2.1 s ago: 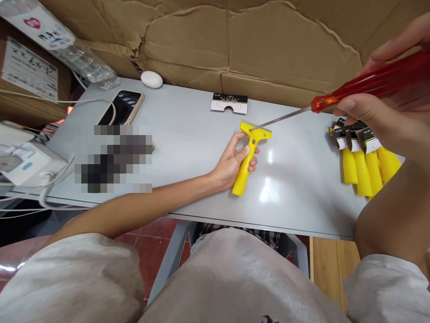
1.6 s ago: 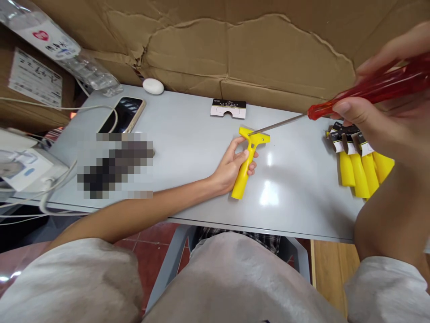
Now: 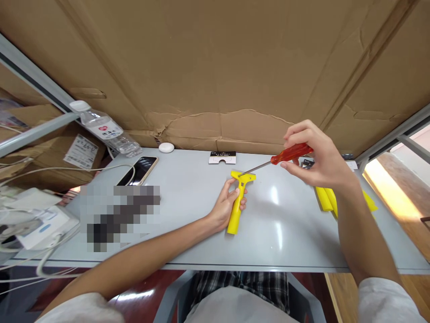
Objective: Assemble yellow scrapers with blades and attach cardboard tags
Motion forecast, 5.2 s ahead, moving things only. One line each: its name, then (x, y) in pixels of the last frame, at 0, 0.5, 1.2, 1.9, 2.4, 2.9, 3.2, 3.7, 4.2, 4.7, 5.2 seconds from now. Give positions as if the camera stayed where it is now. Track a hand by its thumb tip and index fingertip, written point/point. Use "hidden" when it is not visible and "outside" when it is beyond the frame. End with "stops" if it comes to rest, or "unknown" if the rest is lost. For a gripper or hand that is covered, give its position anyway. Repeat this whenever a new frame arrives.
red-handled screwdriver: (277, 159) (277, 159) (275, 160) (276, 162) (277, 163) (280, 164) (278, 164) (300, 155) (286, 186) (280, 181) (282, 179)
left hand: (245, 187)/(238, 180) (245, 187)/(237, 180) (244, 186)/(236, 181) (243, 187)/(235, 181) (243, 186)/(235, 180) (244, 187)/(236, 181) (244, 188)/(236, 181) (244, 183)/(241, 178) (249, 192)/(240, 188) (245, 192)/(240, 192) (226, 205)/(228, 193)
right hand: (279, 168)/(284, 154) (280, 167)/(284, 155) (276, 165)/(286, 149) (279, 163)/(287, 159) (281, 163)/(281, 163) (286, 168)/(287, 159) (282, 165)/(284, 163) (306, 158)/(308, 158) (294, 195)/(292, 195) (285, 190)/(283, 187) (262, 208)/(259, 193)

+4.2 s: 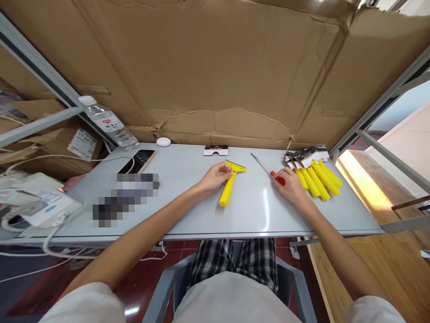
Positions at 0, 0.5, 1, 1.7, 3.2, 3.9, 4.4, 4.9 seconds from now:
red-handled screwdriver: (271, 174) (266, 171) (268, 169) (268, 169) (268, 169) (244, 177) (252, 176) (270, 178)
black and white cardboard tag: (216, 151) (216, 151) (216, 151) (216, 151) (237, 184) (250, 201) stops
left hand: (238, 174)/(231, 173) (236, 177)/(231, 177) (219, 188)/(221, 180) (218, 189)/(218, 177) (224, 174)/(229, 180) (230, 184)/(234, 177) (227, 182)/(231, 179) (231, 180)/(229, 179)
right hand: (277, 179)/(276, 179) (270, 175)/(268, 174) (250, 190)/(248, 180) (244, 173)/(247, 177) (247, 191)/(244, 187) (248, 176)/(244, 178) (250, 171)/(250, 174) (264, 190)/(264, 188)

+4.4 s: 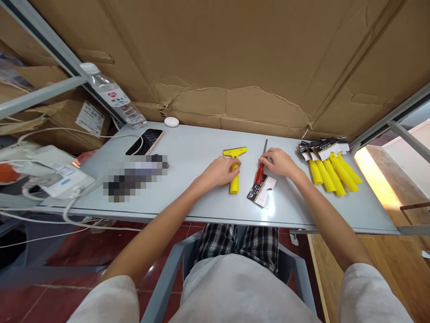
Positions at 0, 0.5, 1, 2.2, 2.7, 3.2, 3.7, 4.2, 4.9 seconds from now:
yellow scraper: (234, 170) (235, 169) (234, 169) (241, 161) (243, 166) (244, 170) (243, 169) (248, 172) (252, 173)
red-handled screwdriver: (261, 165) (281, 168) (297, 163) (304, 171) stops
black and white cardboard tag: (261, 190) (261, 190) (261, 190) (249, 180) (247, 177) (249, 179) (249, 176) (250, 168) (252, 160)
left hand: (237, 169)/(240, 166) (241, 167)/(239, 166) (240, 168)/(238, 166) (245, 162)/(241, 171) (239, 157)/(243, 165) (242, 190)/(248, 181) (243, 186)/(248, 177) (243, 177)/(248, 175) (245, 168)/(253, 165)
right hand: (261, 159)/(260, 162) (275, 180)/(274, 179) (281, 171)/(273, 170) (255, 182)/(260, 179) (254, 178)/(258, 174) (256, 182)/(257, 178) (250, 194)/(250, 191) (254, 191)/(250, 184) (254, 191)/(250, 183)

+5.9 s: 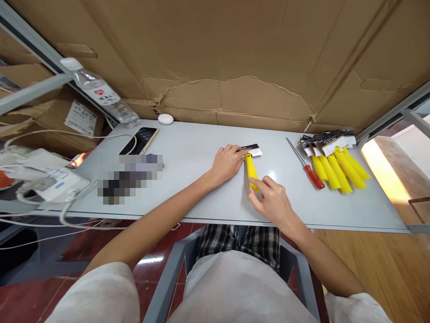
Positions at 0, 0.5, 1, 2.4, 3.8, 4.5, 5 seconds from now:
yellow scraper: (251, 167) (249, 166) (248, 167) (248, 167) (281, 168) (296, 166) (298, 167)
black and white cardboard tag: (249, 151) (248, 148) (246, 147) (246, 147) (278, 146) (290, 147) (291, 147)
left hand: (242, 157)/(247, 153) (240, 154)/(246, 149) (240, 155)/(243, 143) (231, 169)/(230, 155) (230, 169)/(229, 157) (136, 184)/(133, 175) (145, 185)/(130, 163)
right hand: (254, 187)/(248, 180) (252, 189)/(247, 181) (253, 184)/(255, 173) (261, 169)/(266, 155) (278, 160)/(278, 152) (290, 158)/(293, 151) (290, 158)/(293, 152)

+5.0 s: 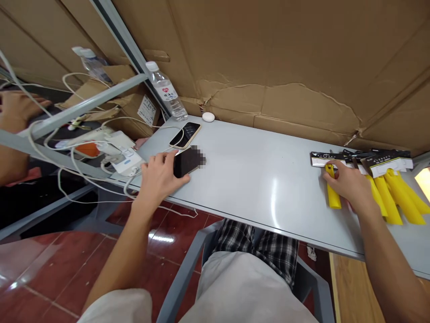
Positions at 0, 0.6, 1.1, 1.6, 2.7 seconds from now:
left hand: (186, 174)/(178, 152) (188, 175)/(184, 161) (189, 172)/(182, 162) (189, 156)/(185, 152) (190, 181)/(179, 168)

